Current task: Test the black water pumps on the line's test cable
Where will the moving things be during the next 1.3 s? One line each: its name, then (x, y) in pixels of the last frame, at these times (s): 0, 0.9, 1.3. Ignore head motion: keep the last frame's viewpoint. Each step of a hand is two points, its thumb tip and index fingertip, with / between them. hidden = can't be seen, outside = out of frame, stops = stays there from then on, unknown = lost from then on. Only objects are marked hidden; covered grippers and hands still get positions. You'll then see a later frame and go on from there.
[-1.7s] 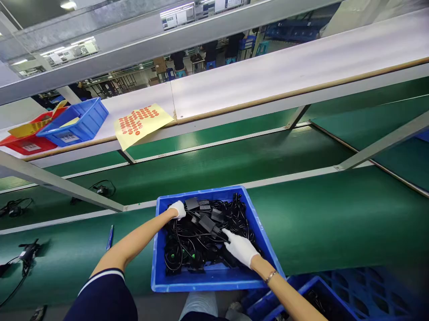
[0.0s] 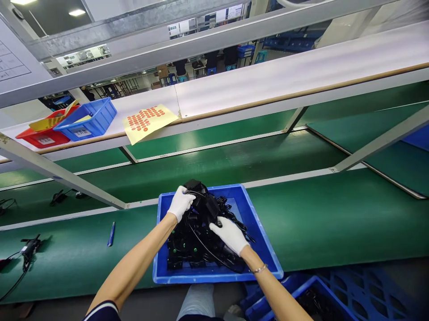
bunch of black power adapters and cords: (204, 205) (213, 190) (210, 201)
right hand: (215, 224)/(217, 226) (233, 192)/(231, 175) (220, 200)/(218, 188)

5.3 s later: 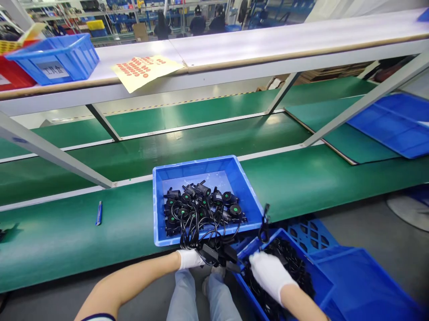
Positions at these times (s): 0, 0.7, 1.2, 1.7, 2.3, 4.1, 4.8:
bunch of black power adapters and cords: (218, 253) (202, 254) (204, 257) (213, 255) (214, 251) (199, 247) (199, 247)
right hand: (256, 263)/(252, 267) (206, 252)/(207, 251) (243, 290)/(242, 290) (239, 290)/(235, 289) (249, 236)/(262, 260) outside outside

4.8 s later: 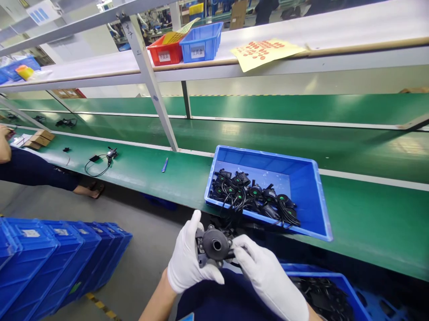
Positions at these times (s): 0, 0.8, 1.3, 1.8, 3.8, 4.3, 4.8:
black water pump with cord: (214, 245) (205, 256) (260, 155) (287, 105) (154, 133) stops
black water pump with cord: hidden hidden hidden hidden (223, 233) (256, 267) (289, 239)
left hand: (222, 287)/(193, 211) (152, 242)/(182, 218) (206, 240)/(210, 271) (209, 130)/(210, 124) (210, 214)/(231, 224) (250, 312)/(223, 223) (282, 294)/(235, 209)
right hand: (236, 244)/(233, 260) (210, 248)/(188, 264) unknown

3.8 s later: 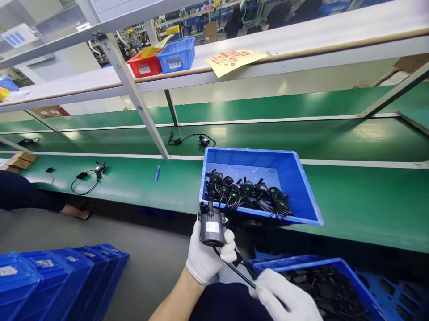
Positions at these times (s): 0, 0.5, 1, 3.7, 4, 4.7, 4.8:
black water pump with cord: (212, 226) (240, 258) (257, 233) (247, 137) (225, 139) stops
black water pump with cord: hidden hidden hidden hidden (222, 166) (227, 170) (226, 175)
left hand: (204, 215)/(225, 221) (255, 313)/(216, 221) (282, 285)/(228, 205) unknown

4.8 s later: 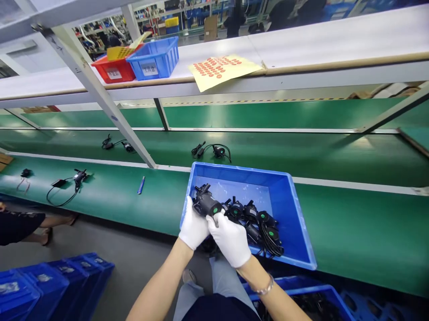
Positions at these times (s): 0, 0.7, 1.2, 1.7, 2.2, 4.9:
black water pump with cord: (208, 203) (158, 309) outside outside outside (240, 150)
left hand: (208, 208)/(218, 221) (123, 294)/(163, 296) outside outside/(178, 293) outside/(189, 305) (226, 144)/(223, 143)
right hand: (210, 215)/(213, 223) outside outside outside outside (238, 151)/(242, 151)

